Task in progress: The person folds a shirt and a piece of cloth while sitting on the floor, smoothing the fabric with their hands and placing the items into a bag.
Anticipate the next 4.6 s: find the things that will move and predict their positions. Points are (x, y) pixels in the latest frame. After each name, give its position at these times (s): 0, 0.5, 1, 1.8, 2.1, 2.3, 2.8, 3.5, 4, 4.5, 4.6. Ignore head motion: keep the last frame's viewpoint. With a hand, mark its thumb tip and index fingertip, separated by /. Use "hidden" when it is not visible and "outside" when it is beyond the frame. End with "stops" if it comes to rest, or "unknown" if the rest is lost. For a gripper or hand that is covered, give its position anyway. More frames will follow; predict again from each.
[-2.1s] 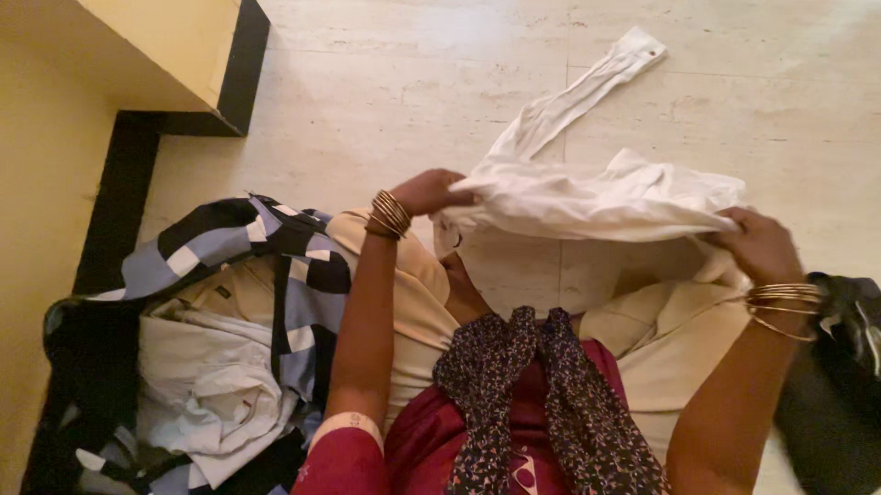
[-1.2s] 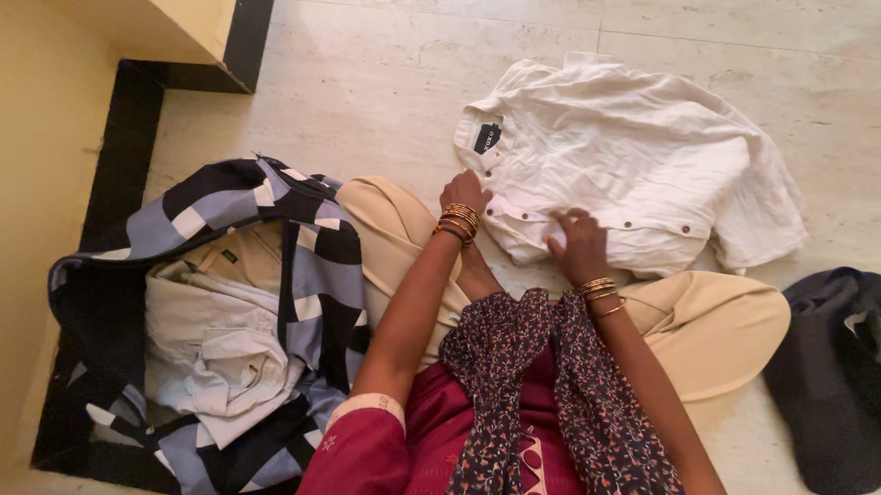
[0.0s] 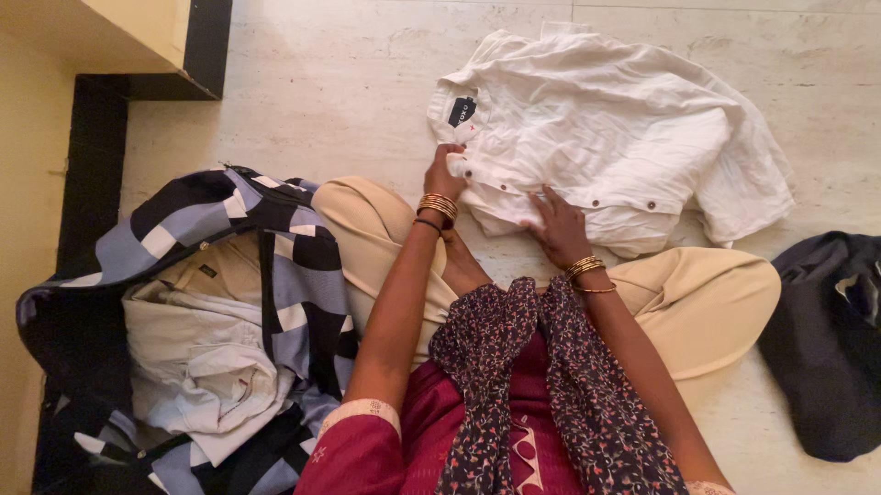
white button-up shirt: (606, 144) (596, 134) (565, 135) (571, 130) (559, 125) (561, 129) (574, 144) (563, 119) (524, 119) (586, 138) (588, 140)
left hand: (467, 176)/(455, 148) (438, 170)/(448, 151) (508, 186)/(512, 182) (571, 232)/(551, 199) (531, 183)/(530, 181) (529, 182)/(533, 177) (556, 256)/(564, 215) (482, 131)/(474, 106) (367, 66)/(354, 36) (543, 283)/(564, 260) (552, 228)/(556, 195)
right hand: (524, 224)/(532, 195) (633, 194)/(635, 178) (583, 208)/(599, 186) (576, 201)/(579, 196) (626, 215)/(643, 184) (613, 225)/(624, 187) (759, 184)/(771, 160) (620, 199)/(667, 155) (694, 116)/(693, 116) (763, 175)/(788, 155) (719, 169)/(730, 142)

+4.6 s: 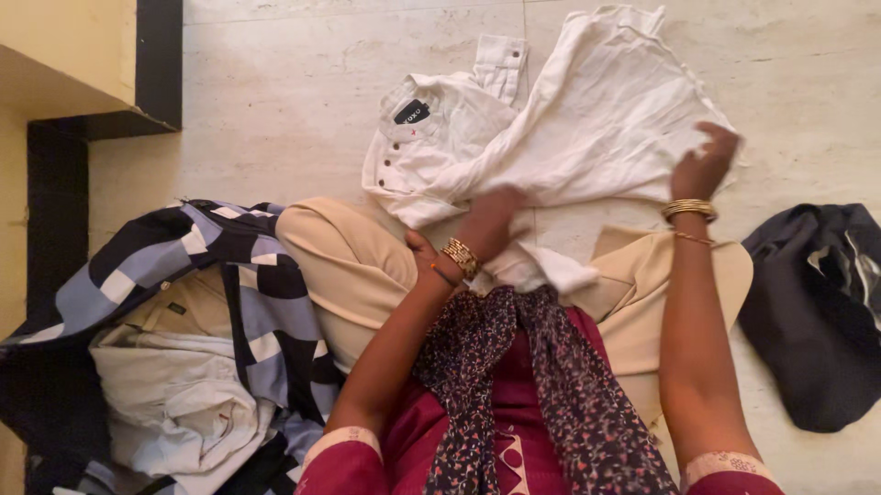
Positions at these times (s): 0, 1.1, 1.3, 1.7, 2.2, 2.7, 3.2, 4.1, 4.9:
white button-up shirt: (557, 138) (534, 41) outside (497, 105) (499, 112) (491, 115) (486, 125) stops
left hand: (530, 229)/(530, 196) (346, 24)/(361, 4) (331, 18)/outside (404, 195)/(405, 171) (480, 199)/(490, 198) (526, 221)/(528, 215) (537, 214)/(535, 211) (540, 219)/(538, 210) (539, 233)/(538, 213)
right hand: (692, 154)/(699, 127) outside unknown

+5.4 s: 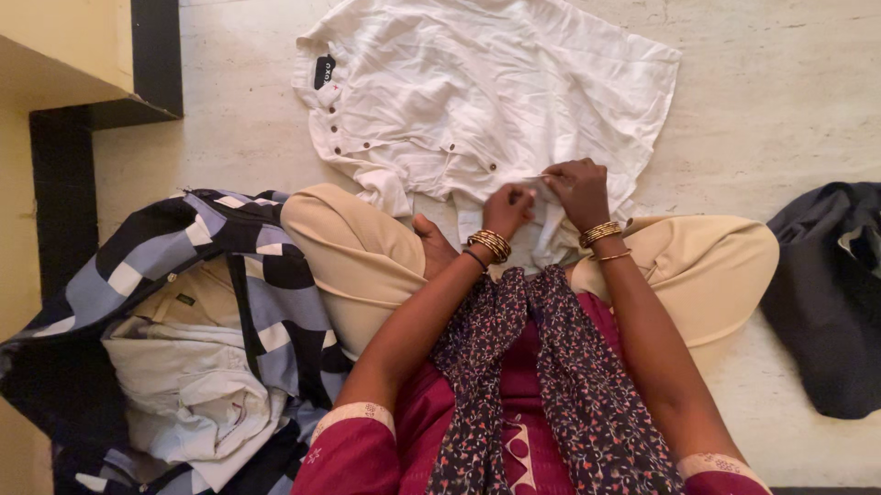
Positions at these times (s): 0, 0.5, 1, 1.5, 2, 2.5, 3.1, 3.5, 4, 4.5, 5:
white button-up shirt: (491, 110) (491, 111) (494, 109) (497, 107) (502, 106) (504, 108) (505, 106) (504, 109) (500, 103) (514, 89) (517, 89)
left hand: (537, 200)/(535, 197) (532, 191)/(530, 188) (531, 194)/(526, 187) (533, 193)/(532, 187) (522, 200)/(519, 191) (505, 178)/(501, 173) (498, 171)/(499, 171) (505, 177)/(502, 175) (486, 156)/(483, 152) (464, 190)/(461, 154) (449, 170)/(465, 160)
right hand: (543, 180)/(547, 177) (540, 188)/(542, 190) (534, 187)/(541, 187) (553, 176)/(551, 179) (505, 168)/(504, 163) (513, 172)/(514, 173) (504, 181)/(510, 176) (509, 179)/(514, 171) (561, 228)/(605, 169) (656, 154)/(659, 143) (581, 191)/(588, 164)

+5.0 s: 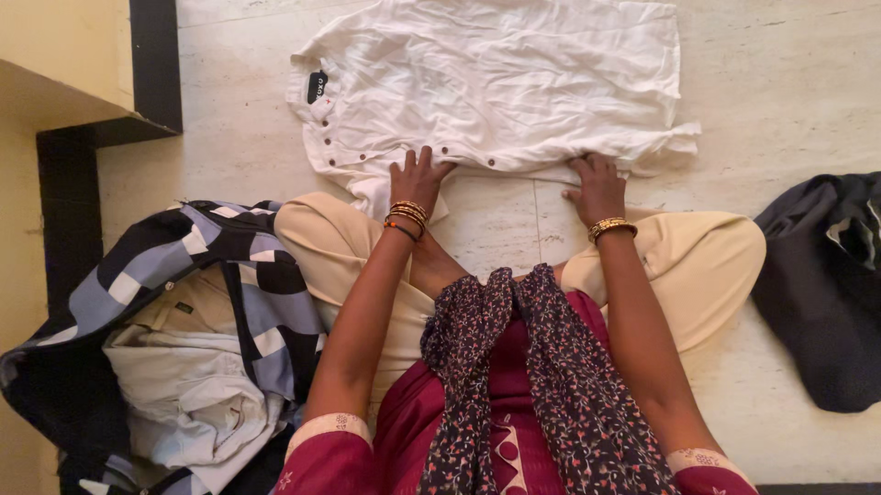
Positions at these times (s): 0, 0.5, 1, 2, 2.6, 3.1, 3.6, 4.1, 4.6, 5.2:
white button-up shirt: (498, 96) (497, 118) (492, 112) stops
left hand: (435, 179)/(450, 168) (514, 223)/(520, 212) (524, 218)/(521, 211) (534, 193)/(528, 189) (533, 192)/(528, 188) (532, 188)/(529, 186) (531, 186)/(530, 184) (529, 175)/(530, 183) stops
right hand: (567, 195)/(573, 167) (578, 210)/(585, 207) (544, 186)/(547, 184) (541, 186)/(544, 182) (539, 187)/(544, 185) (538, 189)/(543, 186) (538, 191)/(541, 186) (538, 188)/(542, 182) stops

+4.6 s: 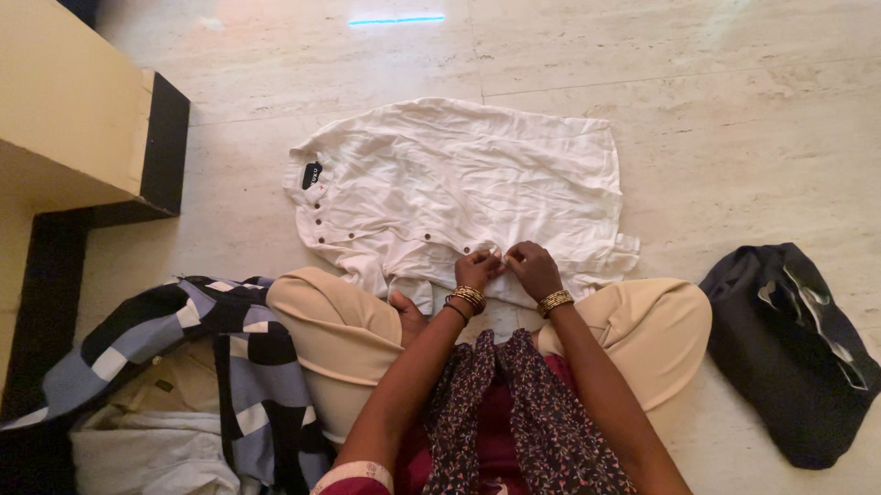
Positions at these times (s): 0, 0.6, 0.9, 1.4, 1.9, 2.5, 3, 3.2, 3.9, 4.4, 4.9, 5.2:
left hand: (496, 251)/(497, 255) (499, 253)/(497, 256) (498, 256)/(495, 254) (499, 258)/(497, 255) (482, 262)/(486, 256) (459, 263)/(458, 223) (522, 266)/(517, 261) (526, 270)/(519, 263) (525, 264)/(521, 263) stops
right hand: (507, 258)/(512, 256) (508, 257)/(512, 251) (508, 257)/(509, 250) (503, 257)/(511, 254) (553, 248)/(550, 230) (555, 252)/(546, 242) (532, 266)/(530, 254) (532, 260)/(531, 253) (533, 258)/(535, 251) (531, 260)/(533, 257) stops

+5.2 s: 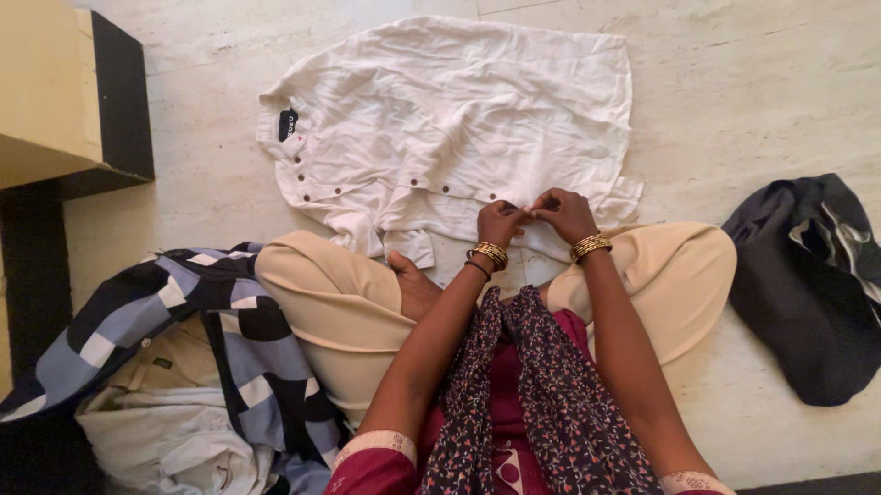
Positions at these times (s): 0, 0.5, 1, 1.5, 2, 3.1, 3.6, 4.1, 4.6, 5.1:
white button-up shirt: (454, 135) (454, 136) (456, 135) (459, 139) (452, 132) (554, 111) (555, 108) (548, 110) (544, 114) (544, 104)
left hand: (528, 208)/(522, 212) (526, 205)/(518, 210) (513, 220)/(504, 208) (484, 239)/(482, 200) (507, 257)/(523, 221) (441, 226)/(446, 191) (423, 194)/(422, 189) (393, 199)/(383, 180) (429, 229)/(386, 208) (387, 181)/(384, 177)
right hand: (534, 213)/(540, 207) (531, 207)/(535, 202) (584, 194)/(579, 189) (595, 204)/(594, 195) (534, 227)/(532, 189) (546, 165)/(558, 136) (510, 200)/(511, 169) (565, 174)/(551, 148) (506, 204)/(512, 157) (543, 182)/(538, 147)

